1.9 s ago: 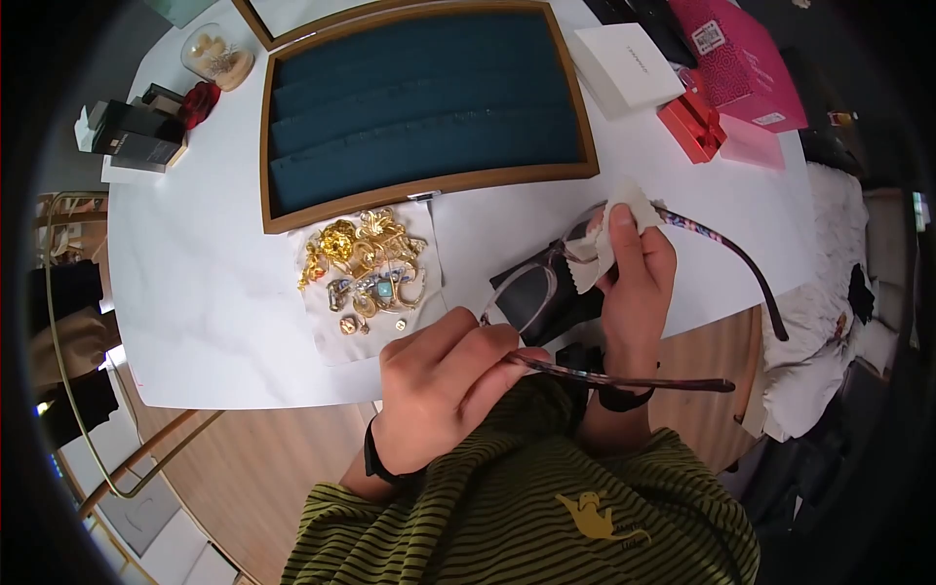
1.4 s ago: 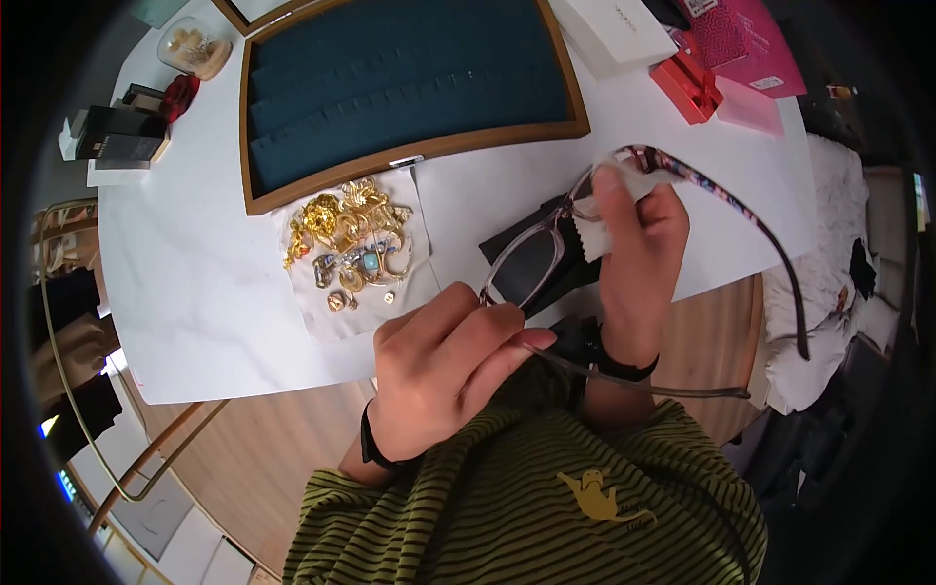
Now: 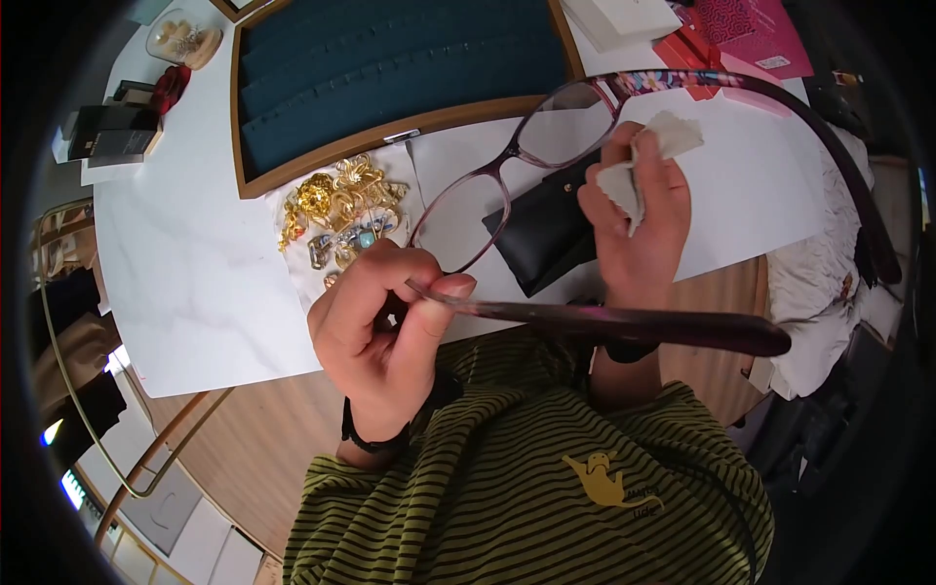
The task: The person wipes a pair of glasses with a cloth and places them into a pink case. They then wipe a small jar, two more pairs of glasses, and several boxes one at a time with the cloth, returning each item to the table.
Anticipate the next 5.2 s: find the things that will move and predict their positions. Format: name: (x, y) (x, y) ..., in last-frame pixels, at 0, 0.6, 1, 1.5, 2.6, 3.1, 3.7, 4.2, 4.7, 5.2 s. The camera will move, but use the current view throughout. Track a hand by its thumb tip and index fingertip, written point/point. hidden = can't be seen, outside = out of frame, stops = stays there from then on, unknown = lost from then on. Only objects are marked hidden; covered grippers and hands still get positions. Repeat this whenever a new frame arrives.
purple patterned eyeglasses: (512, 151) (501, 137) (537, 146) (532, 150) (522, 158) (537, 175) (531, 171) (507, 156) (517, 158) (494, 144)
white cleaning cloth: (643, 158) (522, 175) (514, 194) (510, 197) (609, 174) (616, 174) (626, 165) (654, 170) (611, 143) (556, 178)
left hand: (451, 281)/(428, 275) (451, 253)/(434, 254) (495, 283)/(467, 280) (496, 284)/(467, 280) (484, 295)/(452, 292) (493, 295)/(472, 289) (486, 289)/(469, 286) (466, 274)/(439, 269) (450, 264)/(430, 264) (435, 240)/(421, 246)
right hand: (654, 138)/(628, 138) (525, 213)/(504, 218) (495, 200)/(493, 220) (503, 197)/(478, 201) (606, 164)/(586, 167) (587, 155)/(576, 189) (616, 143)/(593, 157) (645, 136)/(626, 152) (625, 140)/(622, 124) (544, 181)/(535, 149)

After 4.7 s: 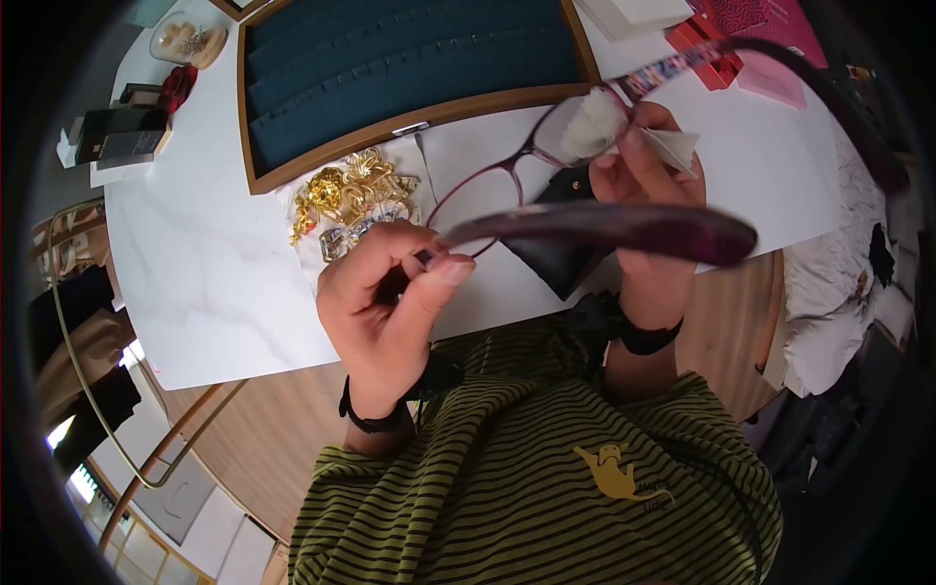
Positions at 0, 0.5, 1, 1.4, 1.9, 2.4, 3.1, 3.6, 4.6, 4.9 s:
purple patterned eyeglasses: (524, 151) (499, 137) (503, 141) (517, 147) (503, 140) (504, 135) (504, 119) (517, 138) (567, 178) (565, 183)
white cleaning cloth: (622, 135) (565, 171) (546, 152) (618, 168) (648, 173) (670, 191) (606, 231) (596, 257) (732, 238) (734, 274)
left hand: (457, 260)/(437, 259) (441, 235)/(427, 242) (477, 230)/(461, 234) (496, 236)/(477, 239) (492, 234)/(473, 237) (506, 245)/(488, 238) (522, 251)/(519, 233) (530, 273)/(533, 252) (550, 285)/(552, 273) (526, 282)/(531, 272)
right hand: (635, 131)/(633, 114) (552, 174)/(543, 141) (585, 195)/(582, 151) (763, 251)/(694, 99) (677, 234)/(719, 115) (708, 195)/(683, 116) (644, 234)/(634, 173) (630, 249)/(611, 199) (782, 248)/(769, 176) (777, 245)/(759, 200)

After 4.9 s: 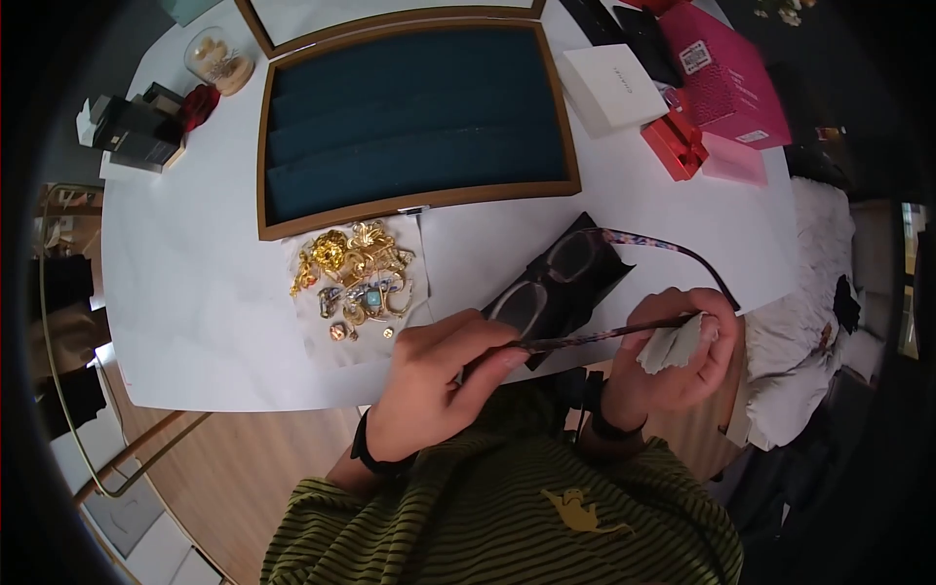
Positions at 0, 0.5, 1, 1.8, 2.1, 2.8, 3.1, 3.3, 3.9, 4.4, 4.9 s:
purple patterned eyeglasses: (544, 276) (529, 265) (540, 266) (564, 267) (560, 281) (551, 342) (545, 371) (553, 380) (534, 368) (564, 348) (614, 245)
white cleaning cloth: (673, 345) (685, 287) (664, 268) (557, 312) (555, 311) (561, 350) (563, 367) (564, 375) hidden hidden hidden
left hand: (508, 352)/(512, 344) (483, 332)/(473, 330) (477, 324)/(469, 330) (501, 338)/(496, 327) (494, 339)/(482, 300) (528, 403)/(564, 384) (539, 421)/(535, 389) (528, 430)/(526, 400) (497, 407)/(523, 384) (534, 389)/(560, 365) (535, 330)/(550, 314)
right hand: (708, 321)/(696, 288) (682, 282)/(708, 263) (690, 266)/(688, 240) (555, 291)/(529, 265) (545, 308)/(537, 305) (540, 384)/(539, 364) (529, 407)/(532, 366) (523, 420)/(517, 365) (648, 364)/(621, 338) (580, 376)/(586, 338) (605, 279)/(613, 255)

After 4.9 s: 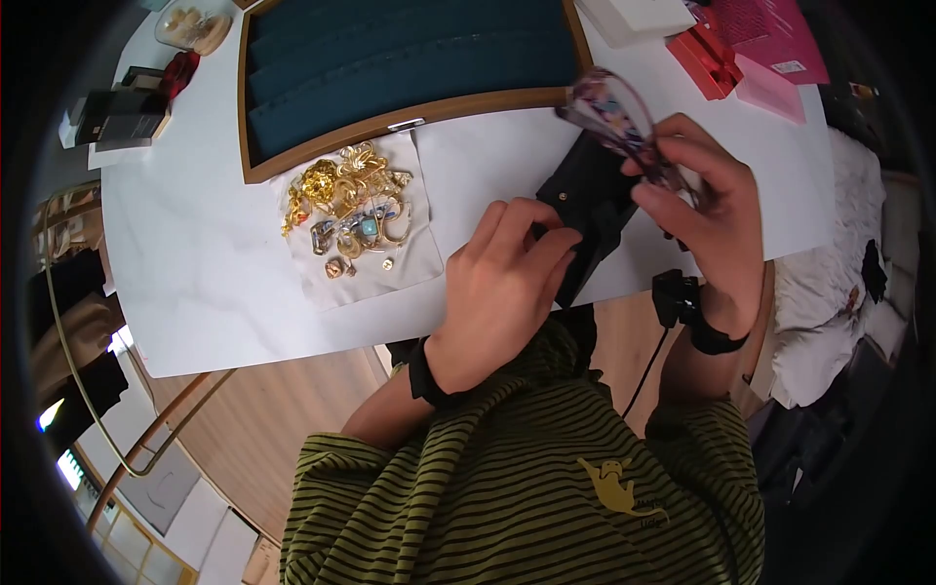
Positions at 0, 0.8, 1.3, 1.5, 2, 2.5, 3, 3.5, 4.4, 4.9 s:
purple patterned eyeglasses: (643, 149) (649, 280) (654, 290) (649, 283) hidden hidden hidden hidden hidden hidden
white cleaning cloth: hidden hidden hidden hidden hidden (676, 259) (654, 291) (651, 271) (643, 229) (632, 215)
black leather glasses case: (588, 202) (599, 222) (605, 219) (603, 225) (613, 217) (607, 209) (606, 211) (608, 212) (595, 218) (582, 208)
left hand: (552, 256)/(569, 236) (555, 217)/(556, 184) (569, 280)/(569, 195) (572, 285)/(579, 205) (594, 304)/(575, 206) (591, 284)/(562, 189) (567, 273)/(572, 208) (558, 262)/(551, 193) (547, 263)/(570, 207) (545, 263)/(572, 204)
right hand: (634, 190)/(643, 163) (647, 309)/(652, 284) (640, 235)/(660, 269) (637, 227)/(652, 261) (609, 251)/(601, 247) (649, 238)/(652, 239) (632, 268)/(634, 269) (632, 305)/(617, 283) (606, 222)/(607, 211) (600, 195)/(600, 186)

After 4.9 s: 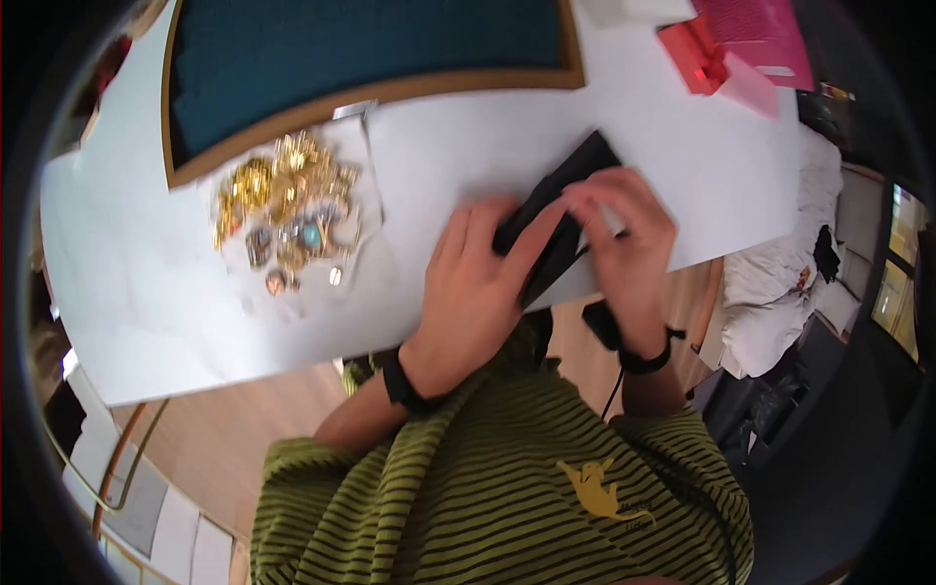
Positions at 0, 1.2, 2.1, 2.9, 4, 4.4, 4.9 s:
white cleaning cloth: (614, 222) hidden (768, 186) (748, 193) hidden hidden (602, 250)
black leather glasses case: (556, 209) (764, 176) (763, 150) stops
small blue jar with silver lid: hidden (692, 8) (692, 8) (692, 8) (692, 8) (661, 60) (554, 228)
left hand: (513, 269)/(551, 210) (505, 290)/(509, 284) (493, 273)/(496, 268) (517, 317)/(521, 313) (482, 312)/(487, 308) (483, 314)/(482, 307) (469, 320)/(469, 284)
right hand: (578, 197)/(580, 188) (783, 168)/(767, 179) (774, 187)/(771, 181) (758, 190)/(751, 182) (708, 18)/(711, 9) outside (544, 258)/(557, 201)

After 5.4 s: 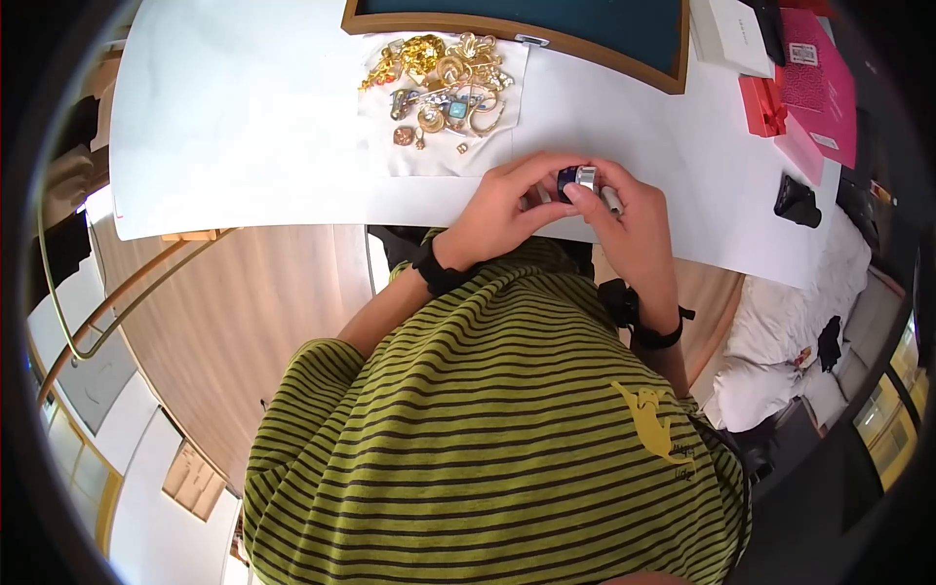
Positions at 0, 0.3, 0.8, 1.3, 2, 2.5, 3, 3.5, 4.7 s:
white cleaning cloth: (611, 200) (615, 208) (655, 256) (690, 207) (670, 224) (686, 211) (669, 190) (692, 178) (653, 210)
small blue jar with silver lid: (576, 183) (581, 192) (617, 237) (596, 183) (595, 203) (602, 227) (584, 216) (568, 202) (584, 201)
left hand: (569, 212)/(582, 162) (571, 220)/(583, 167) (607, 265)/(618, 195) (596, 215)/(596, 151) (595, 237)/(614, 173) (594, 247)/(624, 182) (577, 234)/(609, 180) (560, 217)/(592, 177) (578, 232)/(606, 172)
right hand: (570, 190)/(579, 170) (580, 201)/(585, 169) (614, 257)/(629, 193) (690, 212)/(684, 159) (612, 214)/(620, 184) (645, 203)/(636, 190) (660, 186)/(636, 152) (698, 170)/(693, 144) (679, 191)/(647, 169)

